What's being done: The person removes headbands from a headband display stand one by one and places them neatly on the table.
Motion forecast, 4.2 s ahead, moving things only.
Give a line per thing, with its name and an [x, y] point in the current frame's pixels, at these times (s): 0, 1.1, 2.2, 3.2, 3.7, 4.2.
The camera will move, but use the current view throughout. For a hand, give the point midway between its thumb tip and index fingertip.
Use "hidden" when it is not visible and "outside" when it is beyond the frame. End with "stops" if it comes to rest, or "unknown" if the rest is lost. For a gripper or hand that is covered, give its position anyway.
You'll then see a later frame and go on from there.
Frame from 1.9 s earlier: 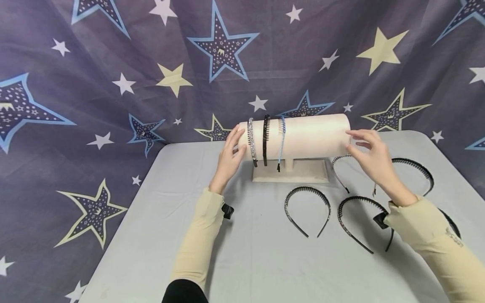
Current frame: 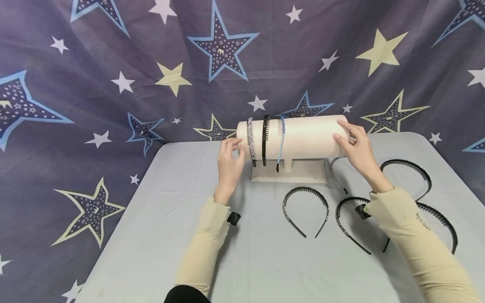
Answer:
silver rhinestone headband: [251, 141] [251, 138] [244, 137] [231, 142] [223, 151] [216, 162]
left hand: [237, 143] [246, 142] [236, 145] [217, 146] [204, 153] [195, 163]

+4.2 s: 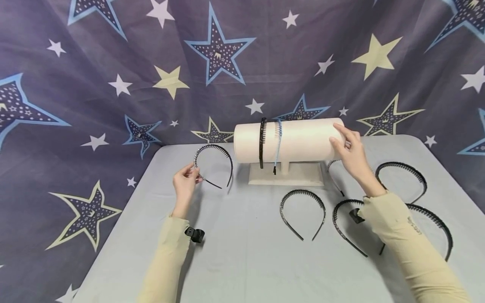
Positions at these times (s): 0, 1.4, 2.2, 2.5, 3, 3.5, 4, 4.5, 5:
silver rhinestone headband: [214, 165] [240, 202] [253, 210] [256, 212] [259, 215] stops
left hand: [192, 165] [217, 195] [230, 203] [233, 205] [236, 207] [236, 207] [236, 202] [243, 184] [251, 159]

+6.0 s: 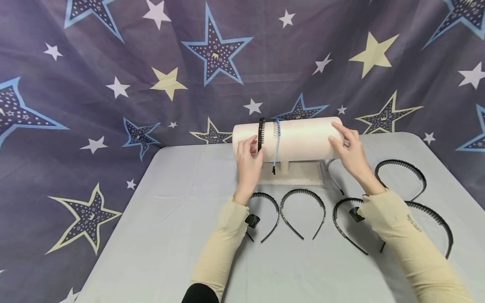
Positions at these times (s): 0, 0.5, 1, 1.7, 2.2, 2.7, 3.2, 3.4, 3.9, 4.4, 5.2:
black toothed headband: [261, 139] [260, 138] [256, 139] [245, 140] [240, 140] [234, 141] [230, 141] [228, 141] [222, 142] [213, 148] [208, 157]
left hand: [255, 142] [255, 142] [250, 145] [240, 149] [234, 150] [227, 150] [219, 149] [217, 149] [207, 150] [196, 154] [187, 159]

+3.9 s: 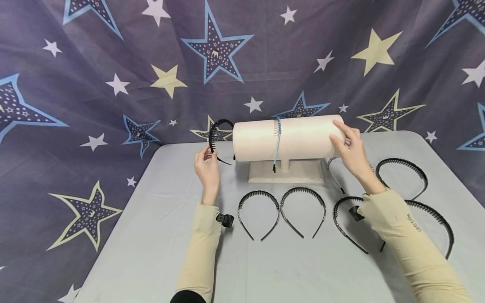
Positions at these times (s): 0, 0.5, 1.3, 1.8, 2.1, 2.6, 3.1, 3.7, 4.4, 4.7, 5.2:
black toothed headband: [222, 141] [213, 147] [208, 157] [212, 165] [215, 169] [216, 174] [216, 176] stops
left hand: [207, 148] [196, 153] [187, 157] [190, 160] [193, 163] [195, 169] [195, 171] [196, 172] [195, 166] [198, 162] [207, 154]

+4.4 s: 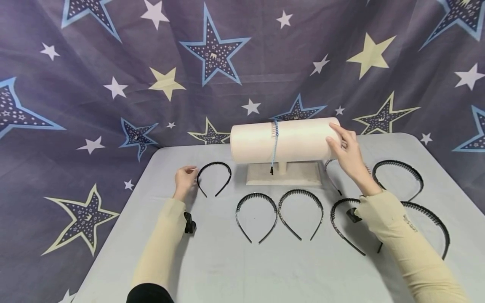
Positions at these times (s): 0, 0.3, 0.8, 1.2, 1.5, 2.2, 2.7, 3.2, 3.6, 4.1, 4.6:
blue beaded headband: [276, 146] [276, 146] [276, 146] [276, 146] [276, 146] [276, 146] [276, 146] [277, 139] [274, 138] [267, 138] [263, 139]
left hand: [193, 168] [196, 164] [205, 156] [215, 149] [225, 147] [259, 143] [270, 136] [273, 132] [270, 134] [263, 137] [257, 142]

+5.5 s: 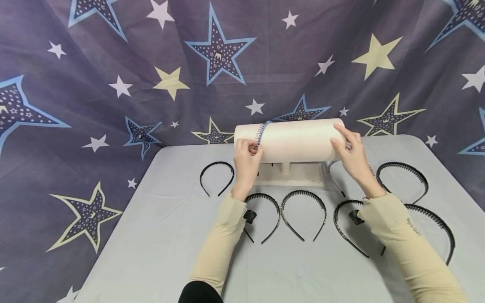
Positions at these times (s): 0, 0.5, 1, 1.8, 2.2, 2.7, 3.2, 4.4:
blue beaded headband: [258, 141] [245, 140] [240, 141] [231, 143] [223, 147] [216, 156] [213, 167] [205, 203]
left hand: [253, 145] [240, 147] [233, 148] [220, 150] [209, 153] [193, 159] [185, 167] [177, 195]

